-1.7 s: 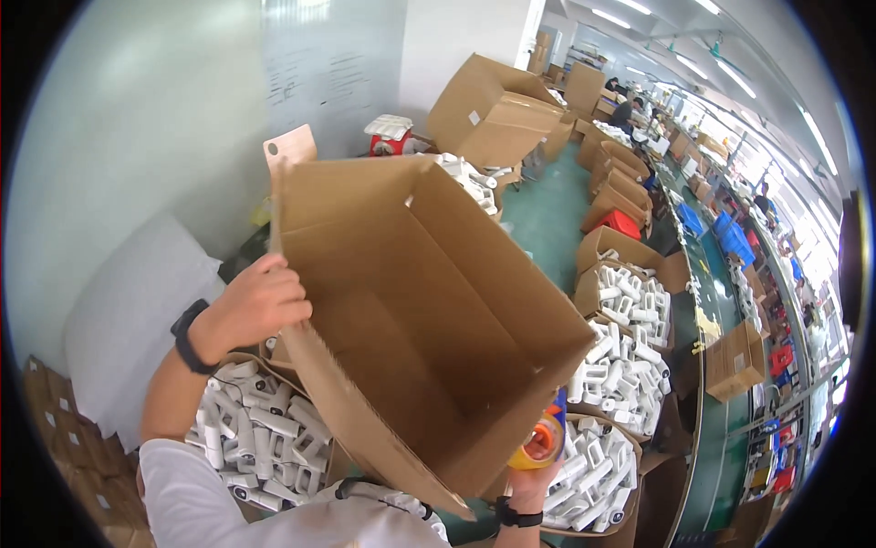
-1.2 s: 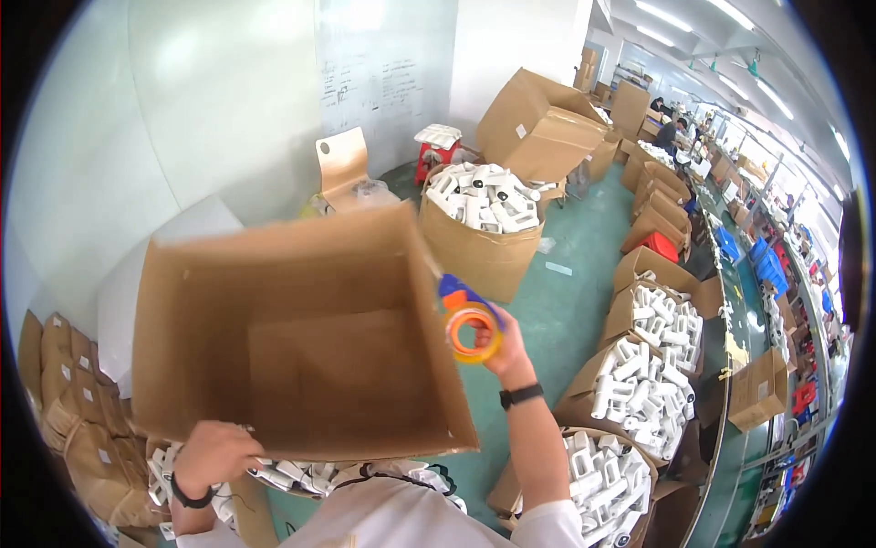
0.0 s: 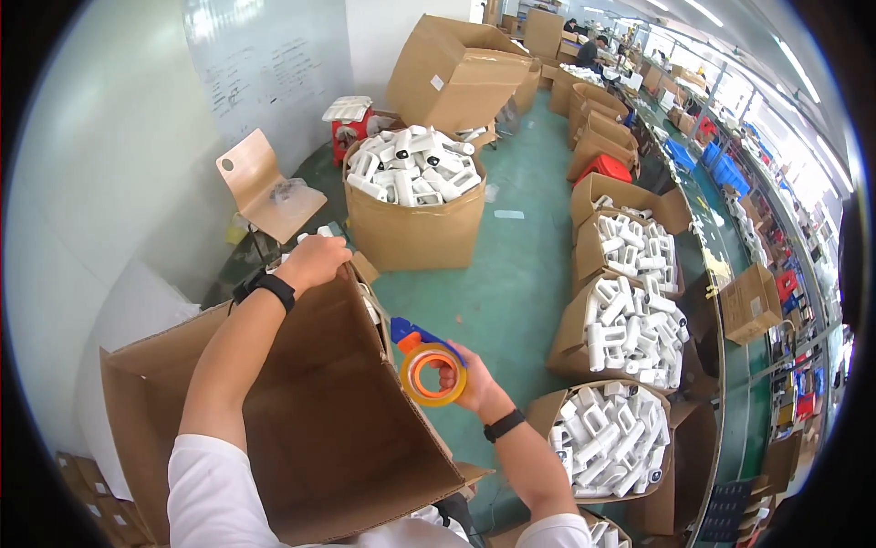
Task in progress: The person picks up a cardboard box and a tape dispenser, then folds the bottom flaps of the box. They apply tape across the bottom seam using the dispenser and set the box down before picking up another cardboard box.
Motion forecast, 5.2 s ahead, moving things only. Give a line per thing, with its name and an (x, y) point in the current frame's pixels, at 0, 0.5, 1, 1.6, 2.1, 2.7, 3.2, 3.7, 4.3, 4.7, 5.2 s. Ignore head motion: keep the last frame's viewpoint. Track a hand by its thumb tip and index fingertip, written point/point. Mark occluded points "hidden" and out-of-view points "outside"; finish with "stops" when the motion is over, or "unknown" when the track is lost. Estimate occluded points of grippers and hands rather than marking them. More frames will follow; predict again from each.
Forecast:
large open cardboard box: (287, 418) (287, 398) (273, 398) (263, 415) (263, 415) (207, 418) (211, 477) (197, 443) (211, 415) (207, 423) (176, 461)
blue and orange tape dispenser: (430, 366) (501, 488) (466, 488) (485, 441) (475, 468) (449, 358) (239, 263) (244, 290) (267, 304) (366, 450) (324, 432)
left hand: (340, 270)/(336, 265) (332, 260)/(325, 254) (421, 419)/(475, 406) (108, 488)/(76, 458) (134, 505)/(116, 491) outside outside (149, 349)/(134, 303) (214, 279)/(213, 277) (182, 258)/(186, 257) (128, 504)/(86, 458)
right hand: (451, 339)/(441, 355) (521, 463)/(510, 483) (492, 466)/(479, 482) (507, 425)/(495, 434) (490, 446)/(481, 436) (472, 338)/(445, 331) (253, 235)/(237, 241) (254, 265)/(244, 273) (285, 280)/(275, 291) (368, 418)/(352, 433) (328, 404)/(324, 421)

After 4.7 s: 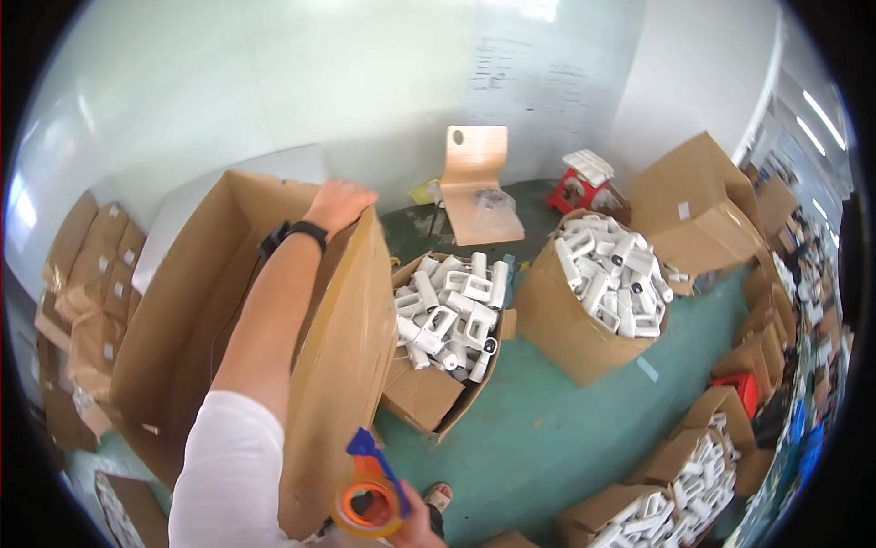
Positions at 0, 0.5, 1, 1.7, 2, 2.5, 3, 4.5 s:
large open cardboard box: (260, 349) (193, 404) (230, 396) (251, 388) (280, 376) (284, 358) (268, 383) (271, 416)
blue and orange tape dispenser: (368, 495) (351, 457) (372, 410) (374, 455) (378, 475) outside outside outside
left hand: (357, 203)/(362, 204) (113, 381)/(102, 316) (213, 503)/(202, 492) (357, 359)/(384, 362) (358, 343)/(370, 349) (325, 256)/(334, 260) (315, 503)/(317, 457) (376, 531)/(351, 517)
right hand: (397, 477)/(372, 474) (378, 442)/(361, 453) (396, 396)/(377, 394) (407, 444)/(386, 451) (414, 470)/(396, 474) outside outside outside

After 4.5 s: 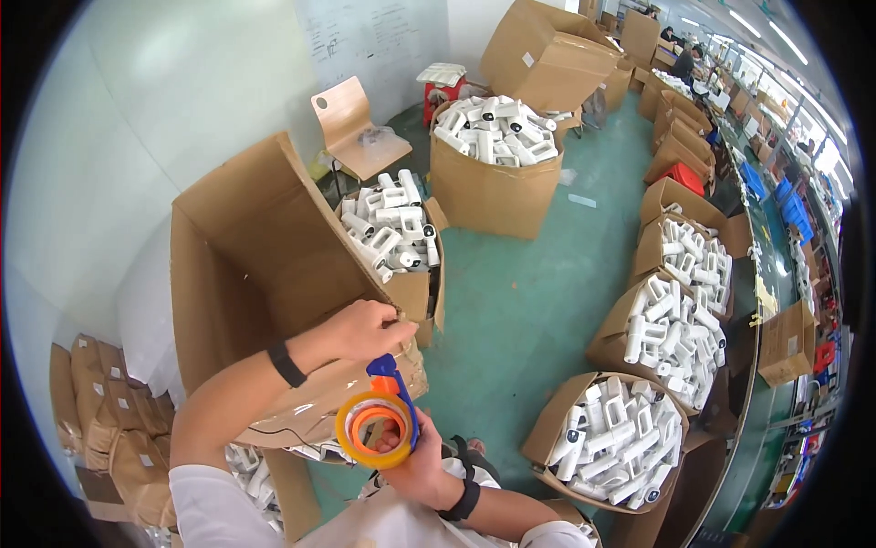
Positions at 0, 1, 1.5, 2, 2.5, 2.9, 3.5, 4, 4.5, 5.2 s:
large open cardboard box: (281, 288) (294, 295) (313, 312) (309, 314) (314, 305) (337, 296) stops
blue and orange tape dispenser: (378, 419) (425, 436) (424, 401) (431, 411) (458, 417) (555, 384) (548, 355) (558, 354) (541, 341) (534, 359)
left hand: (402, 328)/(379, 334) (408, 330)/(414, 336) (466, 260)/(466, 264) (447, 315)/(454, 324) (445, 304)/(463, 302) (466, 262)/(483, 238) (539, 274)/(530, 307) (524, 292)/(535, 293) (511, 285)/(517, 284) (476, 220)/(471, 216)
right hand: (414, 412)/(395, 424) (456, 432)/(435, 435) (464, 403)/(439, 409) (459, 388)/(443, 402) (454, 389)/(453, 395) (595, 360)/(570, 378) (585, 344)/(562, 348) (591, 348)/(566, 346) (571, 345)/(550, 343) (563, 341)/(552, 350)

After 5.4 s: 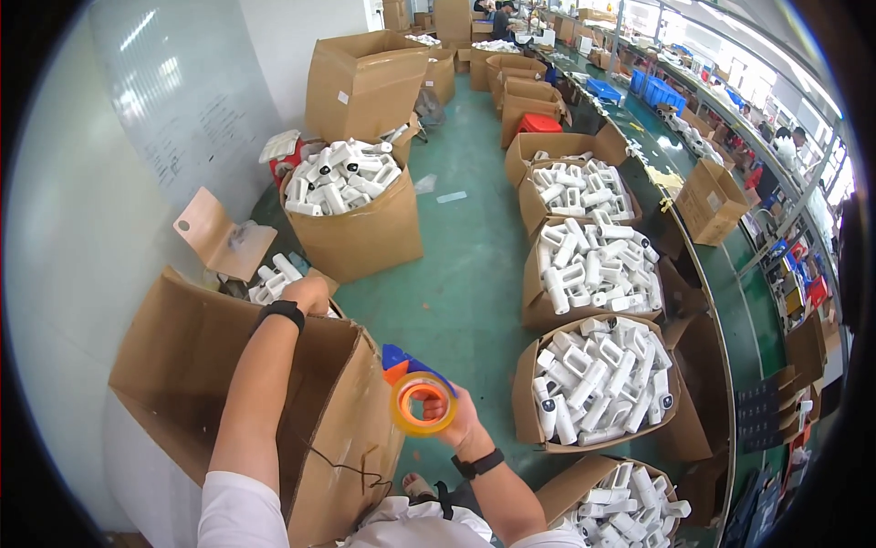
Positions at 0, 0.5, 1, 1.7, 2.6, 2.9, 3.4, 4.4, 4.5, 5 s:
large open cardboard box: (260, 397) (287, 394) (264, 411) (218, 422) (237, 413) (238, 410) (232, 417) (251, 462) (251, 456) (260, 439)
blue and orange tape dispenser: (420, 395) (367, 406) (370, 420) (361, 455) (378, 426) (362, 435) (363, 416) (337, 379) (338, 380) (380, 391)
left hand: (318, 313)/(315, 302) (319, 359)/(351, 346) (344, 342)/(345, 345) (285, 401)/(289, 362) (276, 533)/(261, 515) (252, 530)/(230, 499) (230, 534)/(220, 536) (267, 328)/(281, 297) (273, 327)/(284, 300) (294, 322)/(283, 312)
right hand: (437, 379)/(424, 386) (400, 394)/(382, 400) (401, 409)/(379, 409) (387, 439)/(370, 450) (394, 413)/(379, 414) (380, 415)/(368, 423) (376, 396)/(364, 403) (346, 344)/(341, 362) (351, 344)/(345, 362) (402, 356)/(390, 375)

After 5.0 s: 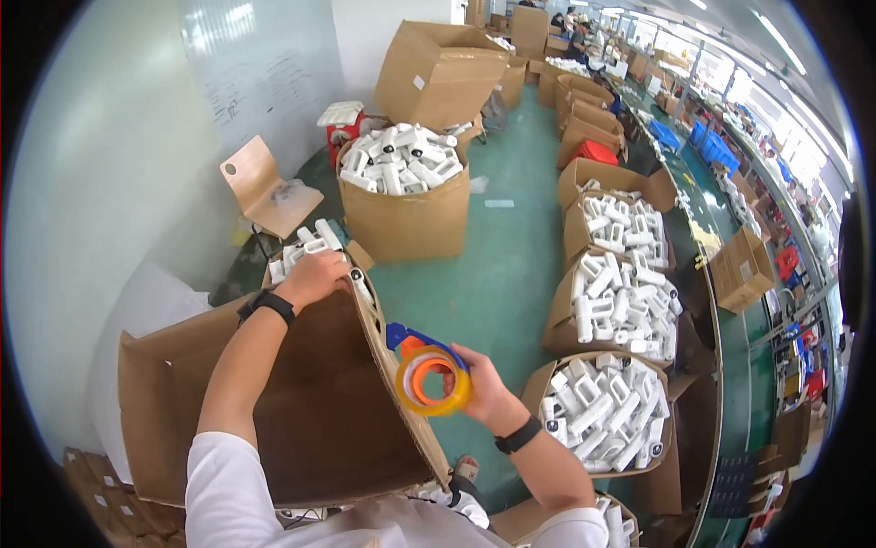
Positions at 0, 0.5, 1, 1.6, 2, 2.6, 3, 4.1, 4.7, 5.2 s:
large open cardboard box: (281, 397) (288, 395) (296, 409) (284, 415) (299, 420) (286, 407) (268, 388) (254, 382) (254, 382) (283, 361)
blue and orange tape dispenser: (428, 373) (482, 516) (443, 513) (441, 514) (453, 522) (400, 417) (377, 411) (376, 408) (380, 407) (367, 414)
left hand: (347, 287)/(339, 275) (338, 266)/(333, 259) (393, 378)/(428, 373) (423, 457)/(420, 456) (444, 415)/(437, 414) (407, 276)/(406, 276) (362, 249)/(369, 249) unknown
right hand: (458, 343)/(443, 360) (519, 486)/(500, 508) (478, 500)/(455, 514) (479, 499)/(459, 512) (490, 512)/(465, 521) (453, 409)/(420, 421) (420, 403)/(396, 413) (392, 389)/(382, 401) (403, 393)/(384, 391) (397, 402)/(383, 415)

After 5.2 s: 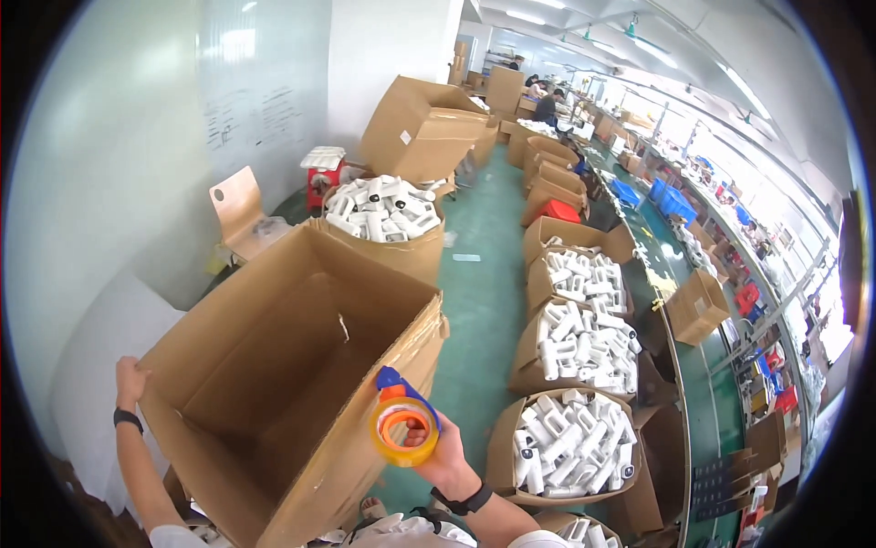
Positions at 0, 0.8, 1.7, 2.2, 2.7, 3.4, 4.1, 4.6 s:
large open cardboard box: (294, 384) (281, 432) (247, 422) (266, 432) (266, 429) (256, 424) (252, 422) (248, 417)
blue and orange tape dispenser: (402, 421) (367, 339) (324, 349) (428, 430) (492, 497) (469, 503) (449, 510) (451, 475)
left hand: (148, 377)/(139, 374) outside (244, 271)/(252, 249) (235, 261)/(236, 264) (217, 254)/(209, 263) (206, 255)/(201, 264) (207, 274)/(204, 243) unknown
right hand: (429, 408)/(419, 419) (378, 323)/(368, 326) (338, 325)/(328, 335) (445, 394)/(434, 421) (516, 469)/(499, 483) (490, 480)/(488, 494) (465, 490)/(467, 509) (458, 452)/(455, 464)

